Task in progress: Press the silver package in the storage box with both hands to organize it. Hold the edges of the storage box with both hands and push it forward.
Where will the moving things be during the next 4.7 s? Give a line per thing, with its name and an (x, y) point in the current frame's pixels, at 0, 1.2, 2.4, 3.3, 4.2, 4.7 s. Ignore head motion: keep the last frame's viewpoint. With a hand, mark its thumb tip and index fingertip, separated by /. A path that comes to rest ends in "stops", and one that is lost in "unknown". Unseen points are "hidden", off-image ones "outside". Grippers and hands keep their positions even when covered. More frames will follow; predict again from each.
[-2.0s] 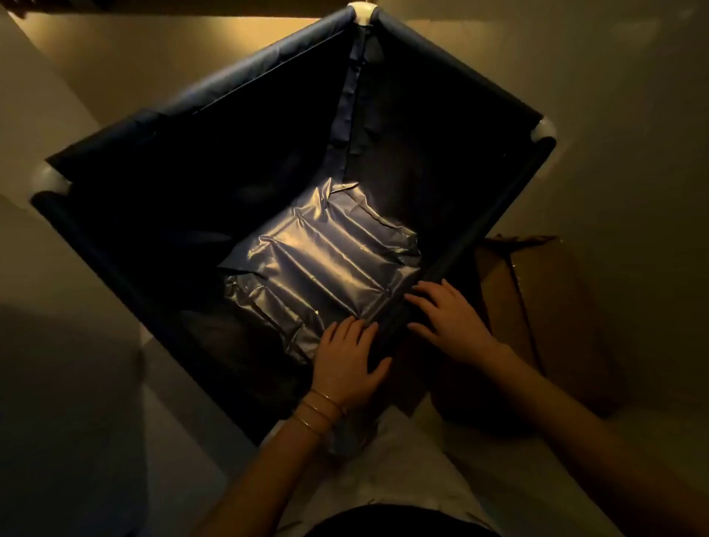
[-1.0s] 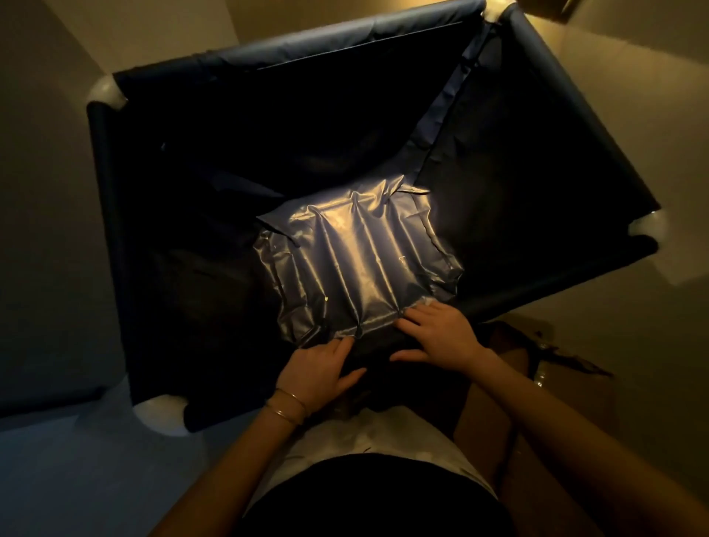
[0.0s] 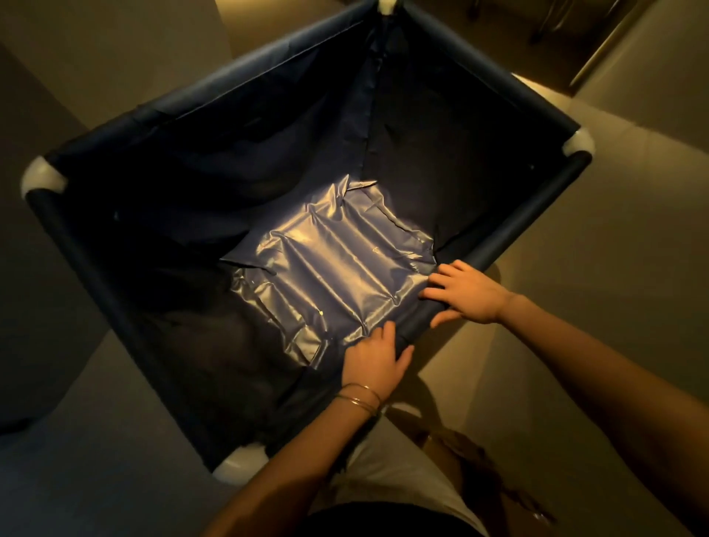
dark blue fabric storage cart: (305, 221) (287, 100) (283, 92) (391, 7) outside outside
left hand: (406, 357)/(386, 345) (232, 236)/(243, 218) (221, 226)/(222, 212) (320, 116)/(315, 110) (413, 39)/(399, 38) (437, 6)/(423, 11)
right hand: (424, 318)/(425, 293) (262, 253)/(303, 247) (242, 233)/(286, 248) (339, 130)/(366, 143) (433, 50)/(448, 49) (459, 14)/(471, 16)

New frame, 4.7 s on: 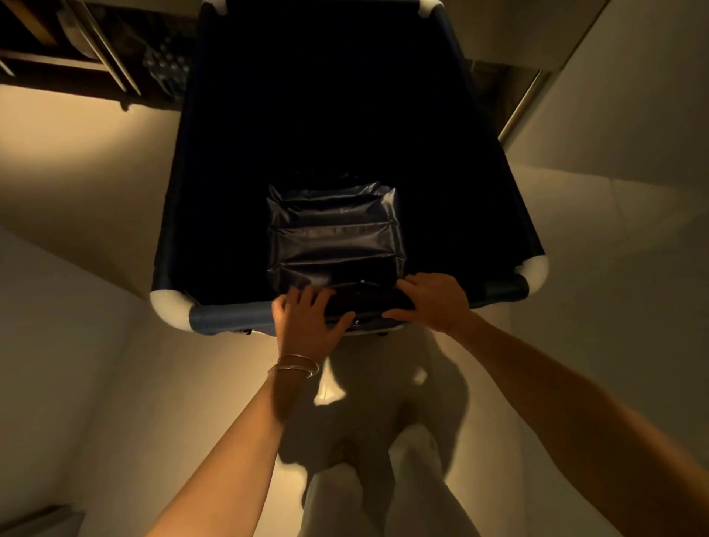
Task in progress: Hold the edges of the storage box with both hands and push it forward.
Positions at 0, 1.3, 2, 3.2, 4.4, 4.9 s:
dark blue fabric storage cart: (338, 164) (336, 169) (416, 234) (344, 149) (140, 54) (64, 31)
left hand: (349, 311)/(327, 300) (438, 276)/(410, 280) (529, 340)/(496, 340) (425, 253)/(390, 263) (239, 132)/(224, 149) (175, 100)/(164, 119)
right hand: (384, 308)/(400, 283) (448, 250)/(442, 227) (543, 310)/(519, 285) (437, 236)/(431, 223) (257, 117)/(258, 117) (192, 90)/(192, 90)

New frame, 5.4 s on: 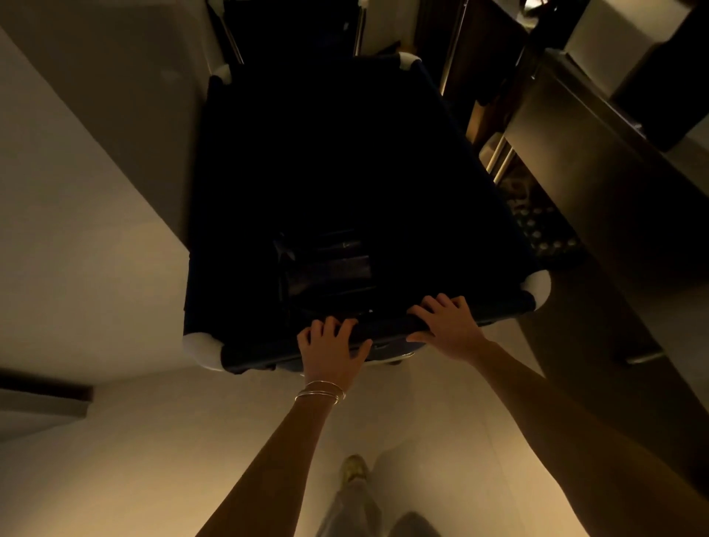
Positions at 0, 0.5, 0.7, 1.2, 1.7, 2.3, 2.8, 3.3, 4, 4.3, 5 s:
dark blue fabric storage cart: (343, 199) (331, 144) (332, 122) (321, 91) (315, 90) (323, 114) (347, 161) (346, 157) (322, 107) (314, 94) (312, 73)
left hand: (365, 341)/(349, 331) (351, 254)/(336, 251) (344, 226)/(329, 227) (332, 180)/(318, 184) (323, 181)/(308, 172) (335, 217)/(319, 204) (350, 277)/(328, 277) (350, 270)/(328, 269) (331, 205)/(313, 210) (326, 185)/(310, 183) (319, 161)/(305, 156)
right hand: (403, 334)/(410, 308) (383, 244)/(388, 236) (374, 218)/(379, 211) (360, 190)/(362, 174) (363, 194)/(366, 176) (366, 212)/(377, 209) (389, 269)/(395, 256) (388, 271)/(392, 250) (368, 213)/(373, 196) (358, 184)/(359, 169) (354, 170)/(356, 156)

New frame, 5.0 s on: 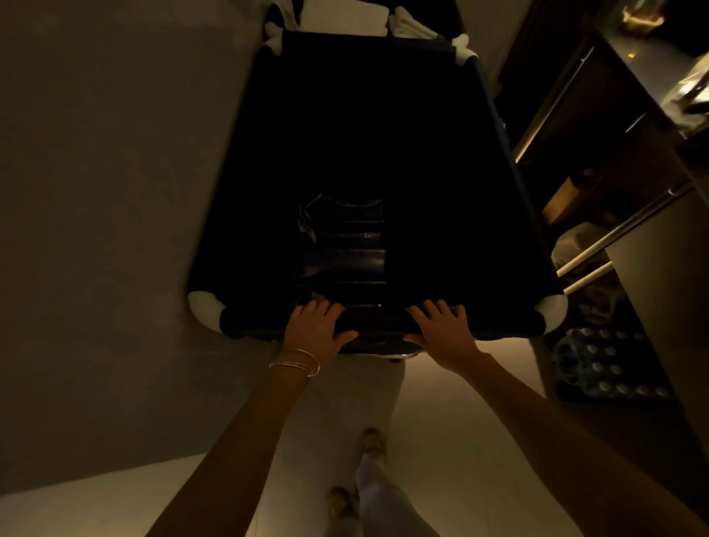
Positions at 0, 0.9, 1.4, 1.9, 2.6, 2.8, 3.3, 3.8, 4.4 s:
dark blue fabric storage cart: (373, 190) (365, 187) (364, 191) (390, 201) (399, 193) (401, 195) (396, 183) (389, 191) (396, 195)
left hand: (358, 328)/(340, 305) (311, 330)/(306, 314) (324, 328)/(312, 302) (416, 334)/(401, 304) (427, 325)/(411, 303) (422, 336)/(407, 317) (430, 331)/(410, 321) (426, 334)/(408, 324) (423, 326)/(408, 300)
right hand: (407, 340)/(413, 313) (395, 332)/(393, 299) (395, 337)/(397, 294) (484, 330)/(483, 297) (469, 328)/(471, 305) (469, 325)/(480, 323) (468, 318)/(474, 323) (460, 332)/(465, 306) (479, 329)/(479, 290)

